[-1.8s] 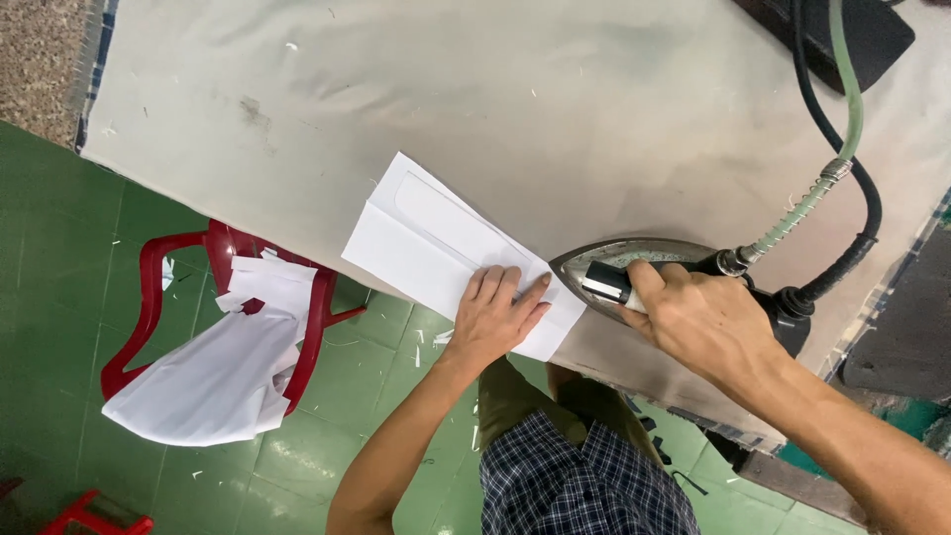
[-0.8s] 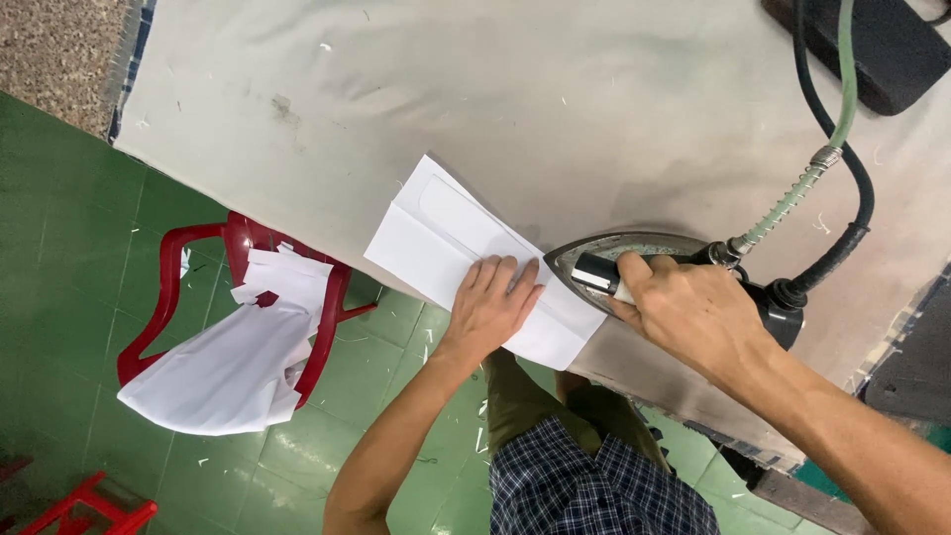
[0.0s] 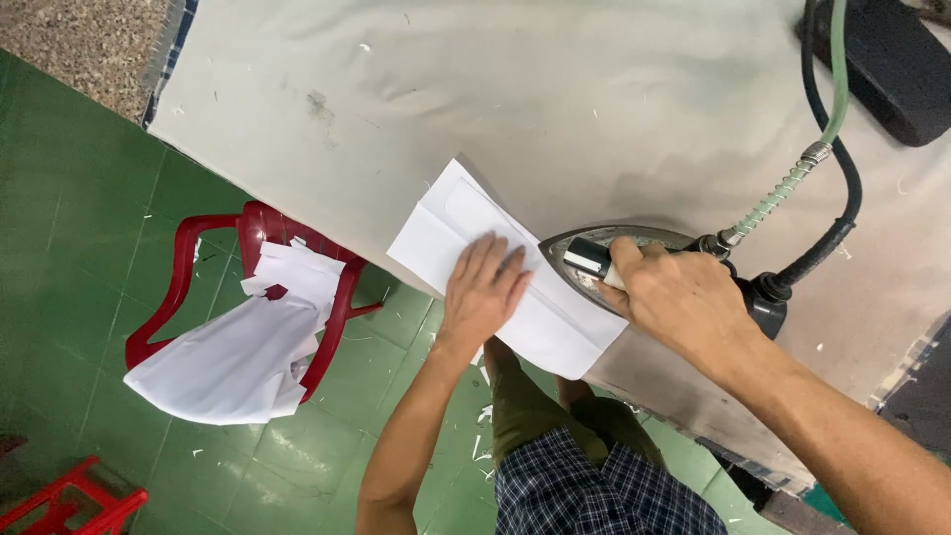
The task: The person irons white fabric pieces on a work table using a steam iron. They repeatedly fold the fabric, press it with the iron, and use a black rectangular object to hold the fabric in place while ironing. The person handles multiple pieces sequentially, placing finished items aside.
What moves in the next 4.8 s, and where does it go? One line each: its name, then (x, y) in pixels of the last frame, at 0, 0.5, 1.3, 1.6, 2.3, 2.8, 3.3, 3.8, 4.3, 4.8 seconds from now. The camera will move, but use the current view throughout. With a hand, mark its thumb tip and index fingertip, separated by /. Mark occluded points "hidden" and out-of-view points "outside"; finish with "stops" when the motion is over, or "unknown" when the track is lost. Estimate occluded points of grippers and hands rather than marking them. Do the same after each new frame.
steam iron: (664, 279) (666, 281) (638, 265) (636, 266) (631, 258) (613, 248) (590, 229) (581, 218) (582, 222) (560, 197)
left hand: (530, 274)/(524, 248) (539, 259)/(540, 226) (500, 241)/(471, 202) (493, 246)/(466, 203) (514, 259)/(506, 223) (498, 231)/(497, 199) (492, 242)/(486, 215) (484, 237)/(475, 206) (482, 231)/(475, 185) (478, 238)/(468, 190)
right hand: (608, 291)/(635, 268) (607, 295)/(630, 264) (577, 272)/(607, 245) (578, 272)/(607, 242) (570, 256)/(606, 231) (553, 253)/(586, 233) (531, 232)/(566, 217) (522, 220)/(561, 202) (518, 224)/(555, 204) (502, 197)/(541, 180)

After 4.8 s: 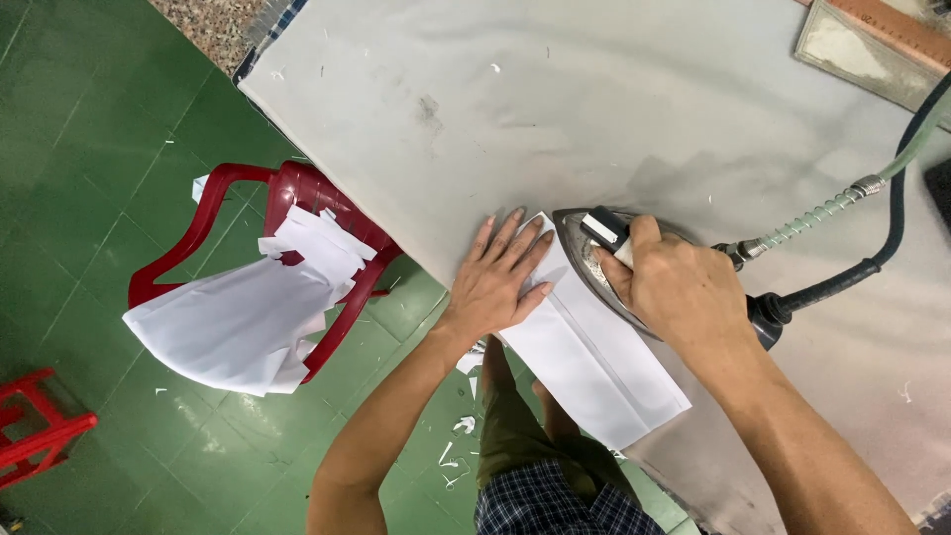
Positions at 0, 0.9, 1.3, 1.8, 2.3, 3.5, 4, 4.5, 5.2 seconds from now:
steam iron: (666, 276) (645, 257) (653, 257) (651, 266) (656, 280) (660, 265) (650, 258) stops
black rectangular block: (939, 196) (939, 196) outside (864, 346) (534, 383) (438, 157) (519, 127) outside outside
left hand: (554, 283)/(557, 234) (838, 385)/(865, 332) outside (853, 402)/(897, 364) (526, 435)/(545, 368) (472, 175)/(453, 129) (544, 154)/(554, 96) (584, 17)/outside (392, 86)/(360, 48)
right hand: (604, 260)/(648, 252) (574, 245)/(607, 233) (580, 252)/(611, 242) (580, 250)/(613, 239) (619, 284)/(646, 230) (603, 259)/(640, 243) (585, 255)/(622, 235) (580, 262)/(607, 231) (586, 262)/(602, 230)

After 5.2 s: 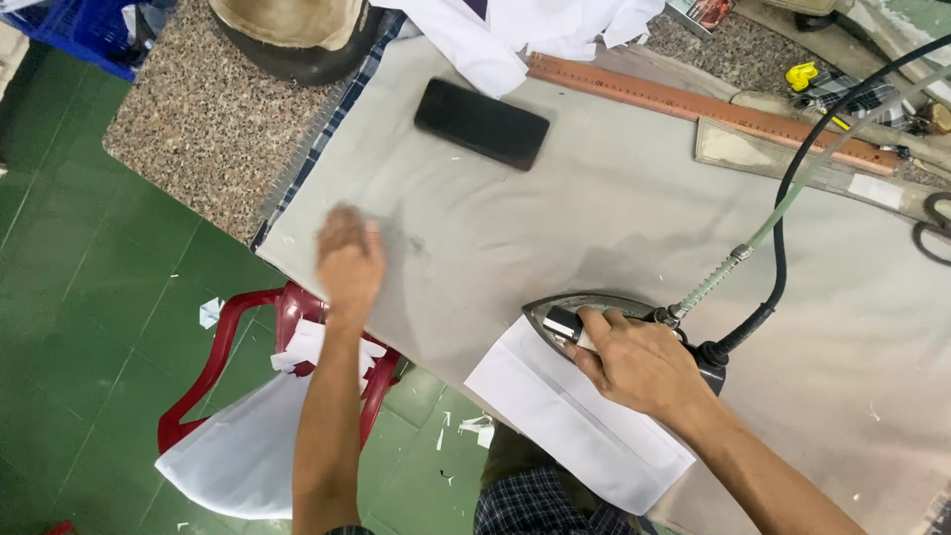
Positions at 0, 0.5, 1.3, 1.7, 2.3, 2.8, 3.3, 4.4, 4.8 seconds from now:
steam iron: (624, 345) (627, 346) (637, 348) (632, 340) (622, 337) (678, 383) (721, 433) (897, 441) (903, 452)
black rectangular block: (481, 125) (462, 117) (432, 293) (436, 288) (444, 249) (537, 312) (563, 333) (703, 456) (526, 320)
left hand: (387, 235)/(357, 211) (503, 149)/(458, 109) (459, 306)/(426, 274) (464, 305)/(433, 272) (470, 266)/(442, 229) (545, 339)/(558, 291) (552, 356)/(590, 312) (634, 454)/(722, 444) (504, 340)/(545, 298)
right hand: (578, 359)/(586, 326) (579, 358)/(587, 325) (582, 350)/(616, 335) (583, 347)/(610, 325) (566, 346)/(593, 322) (624, 390)/(646, 365) (662, 437)/(689, 417) (902, 475)/outside (848, 490)/(887, 472)

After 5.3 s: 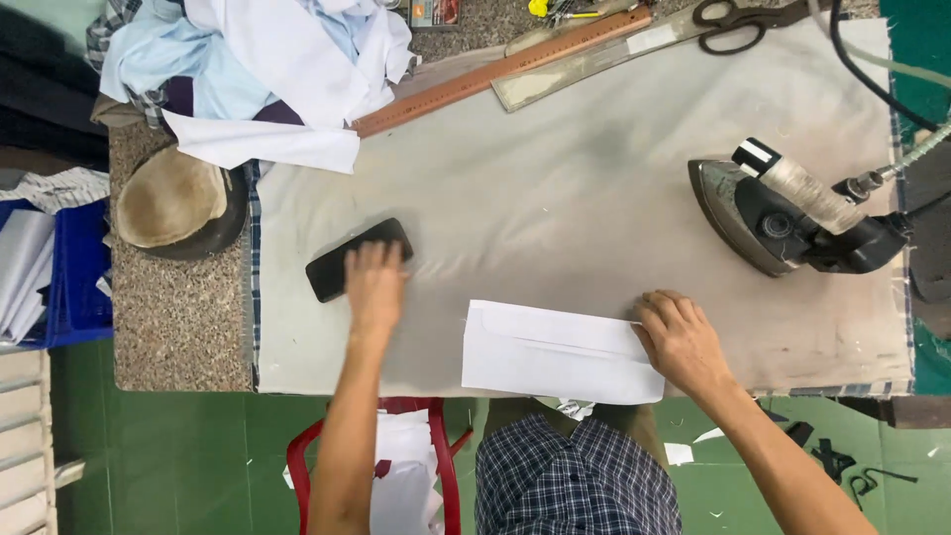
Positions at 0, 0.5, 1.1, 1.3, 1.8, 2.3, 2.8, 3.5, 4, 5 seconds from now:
steam iron: (795, 215) (795, 215) (795, 215) (795, 215) (795, 215) (795, 215) (782, 209) (632, 347) (524, 359) (515, 367)
white rectangular fabric piece: (563, 352) (564, 361) (545, 242) (553, 294) (554, 313) stops
black rectangular block: (358, 260) (359, 263) (359, 263) (359, 263) (359, 263) (359, 263) (369, 287) (375, 293) stops
left hand: (411, 275)/(401, 248) (525, 330)/(521, 308) (483, 289)/(486, 284) (501, 328)/(504, 325) (520, 387)/(496, 346) (453, 327)/(419, 294) (409, 301)/(375, 276) (523, 390)/(494, 350) (418, 333)/(386, 306) (581, 382)/(502, 389)
right hand: (638, 325)/(638, 311) (623, 333)/(624, 308) (625, 277)/(627, 277) (628, 324)/(626, 323) (621, 375)/(621, 335) (711, 301)/(719, 263) (775, 204)/(778, 157) (602, 379)/(598, 335) (498, 383)/(497, 344) (479, 384)/(467, 343)

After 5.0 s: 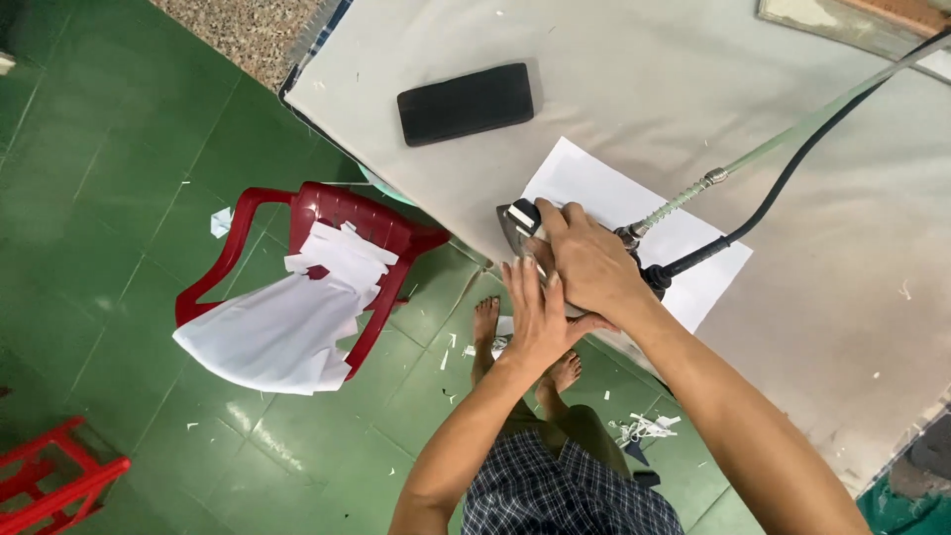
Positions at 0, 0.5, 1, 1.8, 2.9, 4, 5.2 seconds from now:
steam iron: (576, 260) (599, 276) (597, 273) (553, 262) (698, 372) (829, 381) (773, 305)
black rectangular block: (465, 104) (469, 109) (478, 95) (470, 99) (551, 246) (546, 167) (626, 199)
left hand: (608, 319)/(550, 270) (497, 143)/(469, 78) (496, 119)/(489, 57) (478, 133)/(485, 64) (553, 275)/(587, 233) (556, 199)/(572, 154) (616, 236)/(656, 203)
right hand: (532, 250)/(541, 207) (543, 262)/(582, 252) (540, 257)/(579, 250) (488, 240)/(526, 236) (680, 367)/(709, 359) (865, 351)/(895, 337) (812, 272)/(838, 280)

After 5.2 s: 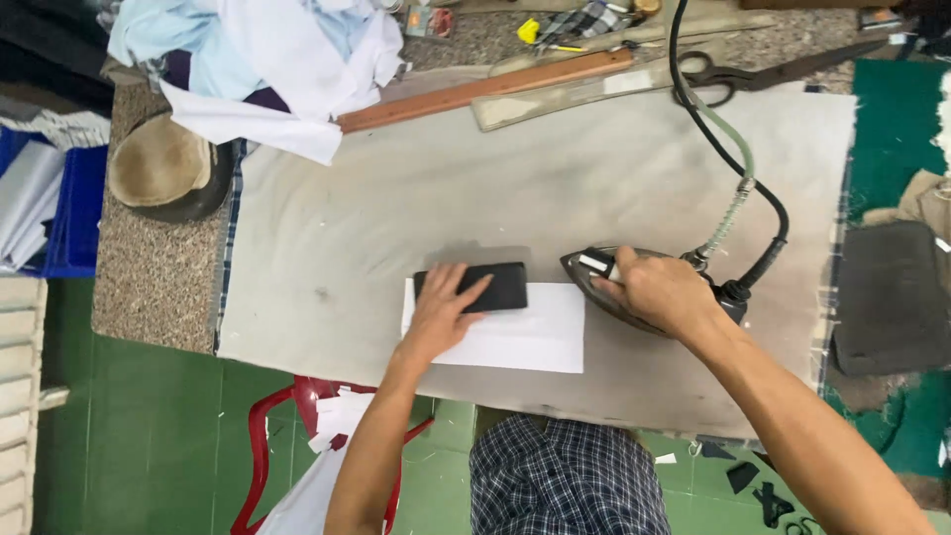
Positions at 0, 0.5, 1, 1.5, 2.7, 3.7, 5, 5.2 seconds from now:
steam iron: (654, 290) (720, 275) (748, 283) stops
white rectangular fabric piece: (493, 324) (493, 324) (493, 324) (491, 321) (488, 301) (302, 230) (297, 238) (297, 238)
black rectangular block: (470, 288) (561, 210) stops
white fabric strip with angled ends: (253, 123) (253, 123) (253, 123) (253, 123) (253, 123) (253, 123) (475, 309) (545, 308)
left hand: (481, 316)/(490, 280) (522, 275)/(516, 254) (453, 390)/(446, 366) (440, 384)/(432, 357) (465, 345)/(452, 310) (242, 251)/(234, 254) (455, 269)/(463, 274) (502, 323)/(463, 301)
right hand: (600, 285)/(630, 276) (733, 324)/(756, 278) (575, 413)/(575, 385) (557, 403)/(564, 382) (594, 345)/(606, 311) (345, 222)/(348, 192) (498, 346)/(515, 321) (579, 340)/(582, 330)

